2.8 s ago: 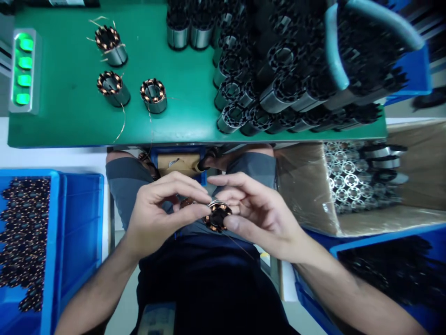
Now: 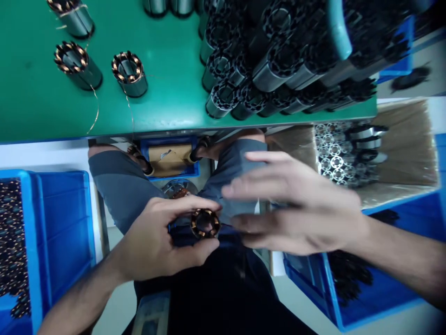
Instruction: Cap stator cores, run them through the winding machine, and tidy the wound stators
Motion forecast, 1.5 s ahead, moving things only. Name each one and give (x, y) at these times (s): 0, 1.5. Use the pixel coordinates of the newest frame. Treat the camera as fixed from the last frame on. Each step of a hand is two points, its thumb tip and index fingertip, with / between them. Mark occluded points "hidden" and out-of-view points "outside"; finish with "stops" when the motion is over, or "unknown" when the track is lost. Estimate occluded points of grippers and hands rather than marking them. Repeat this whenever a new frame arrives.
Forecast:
left hand: (217, 237)/(223, 212) (203, 225)/(208, 211)
right hand: (238, 235)/(234, 224) (228, 225)/(264, 232)

